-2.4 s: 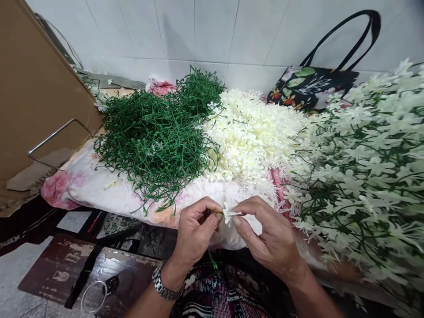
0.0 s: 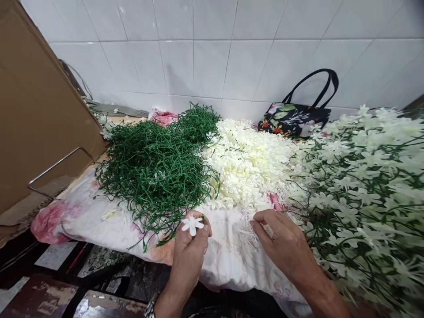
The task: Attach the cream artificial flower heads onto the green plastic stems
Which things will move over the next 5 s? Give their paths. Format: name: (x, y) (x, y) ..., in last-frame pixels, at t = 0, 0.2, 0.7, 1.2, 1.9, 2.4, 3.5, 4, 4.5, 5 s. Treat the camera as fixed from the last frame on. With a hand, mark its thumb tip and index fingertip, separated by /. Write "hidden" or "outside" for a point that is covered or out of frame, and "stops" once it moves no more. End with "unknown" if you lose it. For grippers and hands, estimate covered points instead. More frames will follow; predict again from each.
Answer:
green plastic stem: (197, 228) (209, 215) (225, 210) (212, 219) (216, 245) (230, 242) (232, 254) (230, 269) (230, 265) (232, 261)
cream flower head: (192, 225) (210, 206) (212, 206) (214, 206) (221, 236) (214, 240) (231, 272) (240, 273) (240, 274) (238, 270)
cream flower head: hidden hidden hidden (227, 216) (235, 239) (238, 246) (245, 257) (242, 252) (238, 247) (236, 244)
left hand: (211, 224)/(205, 225) (218, 216)/(216, 217) (214, 209)/(226, 213) (229, 218)/(218, 220) (237, 243)/(234, 241) (235, 247)/(233, 244) (231, 255)/(243, 258) (228, 256)/(242, 261) (227, 255)/(239, 258) (226, 259)/(238, 268)
right hand: (258, 219)/(256, 227) (257, 221)/(255, 225) (259, 222)/(256, 226) (264, 230)/(256, 233) (247, 239)/(243, 250) (248, 244)/(243, 255) (254, 252)/(250, 264) (250, 252)/(246, 261) (246, 249)/(242, 259) (243, 247)/(240, 257)

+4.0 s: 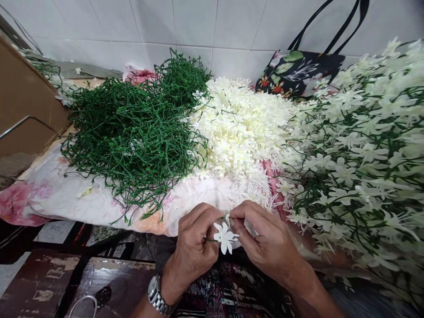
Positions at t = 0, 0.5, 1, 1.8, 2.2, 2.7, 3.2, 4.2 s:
green plastic stem: (215, 235) (215, 231) (217, 227) (199, 227) (202, 228) (206, 222) (207, 219) (205, 226)
cream flower head: (225, 238) (225, 238) (223, 235) (209, 218) (213, 221) (213, 213) (214, 210) (205, 218)
left hand: (213, 223)/(228, 226) (212, 223)/(225, 224) (211, 226)/(223, 233) (215, 222)/(214, 233) (214, 225)/(216, 235) (214, 220)/(212, 232) (214, 218)/(207, 231) (216, 220)/(213, 236)
right hand: (235, 218)/(231, 226) (232, 216)/(227, 225) (229, 214)/(225, 223) (237, 224)/(228, 227) (235, 222)/(227, 228) (229, 217)/(224, 225) (226, 215)/(221, 222) (232, 221)/(226, 230)

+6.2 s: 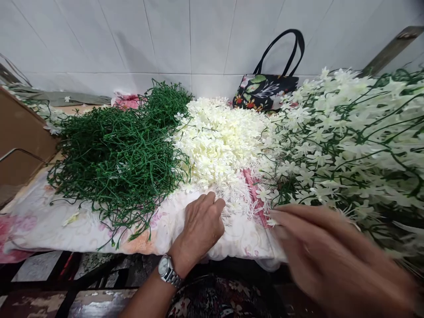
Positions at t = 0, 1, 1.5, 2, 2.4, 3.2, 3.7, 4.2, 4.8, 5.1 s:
left hand: (211, 208)/(218, 216) (199, 204)/(209, 200) (196, 191)/(200, 195) (201, 216)/(201, 218) (197, 212)/(194, 212) (198, 218)/(194, 215) (200, 218)/(196, 217) (200, 217)/(196, 217) (195, 216)/(196, 219) (195, 216)/(196, 220)
right hand: (267, 238)/(259, 230) (225, 212)/(224, 221) (230, 206)/(227, 211) (213, 215)/(209, 220) (215, 213)/(211, 219) (209, 216)/(206, 223) stops

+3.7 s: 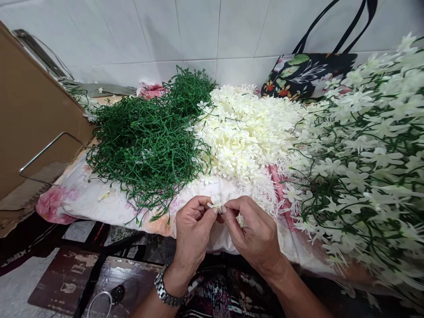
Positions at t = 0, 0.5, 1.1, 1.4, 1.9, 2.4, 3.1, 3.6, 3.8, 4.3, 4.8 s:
cream flower head: (217, 206) (218, 206) (216, 206) (216, 206) (217, 207) (224, 210) (230, 215) (238, 210) (237, 208) (237, 211) (237, 213)
green plastic stem: hidden hidden hidden hidden hidden hidden hidden hidden hidden (201, 194) (208, 200)
left hand: (219, 208)/(215, 207) (219, 208)/(215, 207) (213, 206)/(214, 209) (215, 206)/(215, 210) (215, 210)/(219, 207) (212, 222)/(214, 199) (216, 218)/(229, 215) (167, 180)/(172, 183) (172, 172)/(172, 178) (186, 205)/(194, 215) (194, 205)/(201, 211)
right hand: (229, 206)/(225, 213) (229, 207)/(225, 214) (230, 208)/(225, 216) (229, 208)/(224, 216) (225, 207)/(221, 219) (230, 208)/(230, 218) (237, 212)/(235, 219) (245, 202)/(243, 207) (244, 203)/(242, 208) stops

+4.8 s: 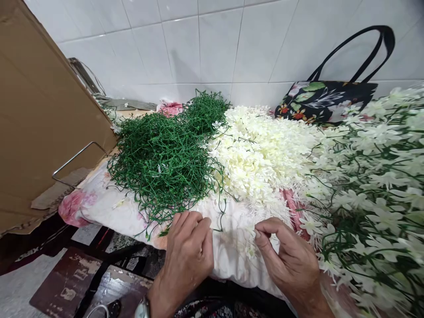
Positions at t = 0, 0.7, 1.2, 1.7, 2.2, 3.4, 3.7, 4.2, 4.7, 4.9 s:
cream flower head: (251, 239) (254, 241) (230, 258) (224, 263) (228, 257) (227, 250) (226, 250) (226, 248) (228, 250) (229, 247)
green plastic stem: (220, 221) (225, 210) (214, 261) (217, 265) (222, 258) (221, 250) stops
left hand: (205, 225)/(213, 231) (217, 212)/(223, 223) (208, 259)/(222, 267) (210, 263)/(226, 269) (216, 256)/(228, 267) (217, 249)/(226, 256) (216, 250)/(227, 258) (216, 248)/(226, 253) (217, 247)/(225, 259) (219, 249)/(226, 262)
right hand: (261, 230)/(259, 238) (264, 231)/(261, 239) (243, 258)/(238, 269) (236, 265)/(228, 275) (234, 257)/(231, 268) (234, 249)/(228, 252) (233, 249)/(227, 254) (232, 248)/(227, 251) (237, 251)/(230, 256) (239, 251)/(232, 258)

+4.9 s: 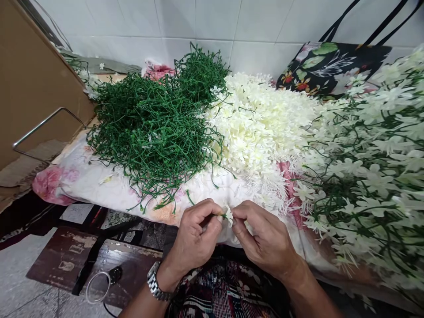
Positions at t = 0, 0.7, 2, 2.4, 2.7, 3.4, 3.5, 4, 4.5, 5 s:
cream flower head: (228, 215) (225, 211) (224, 213) (229, 217) (229, 215) (223, 224) (218, 227) (226, 235) (228, 235) outside
green plastic stem: (220, 216) (219, 212) (218, 211) (222, 218) (222, 215) (201, 215) (199, 214) (199, 213) (195, 202) (229, 236)
left hand: (217, 217)/(224, 227) (216, 212)/(223, 222) (220, 208)/(217, 222) (221, 217)/(230, 226) (220, 213)/(230, 223) (214, 221)/(221, 230) (211, 224)/(218, 232) (219, 231)/(228, 242) (219, 233)/(230, 246) outside
right hand: (237, 217)/(231, 223) (232, 212)/(226, 217) (231, 213)/(228, 215) (238, 220)/(233, 224) (235, 216)/(231, 222) (246, 226)/(242, 222) (248, 232)/(243, 229) (234, 233)/(228, 240) (238, 236)/(231, 241) (229, 211)/(224, 214)

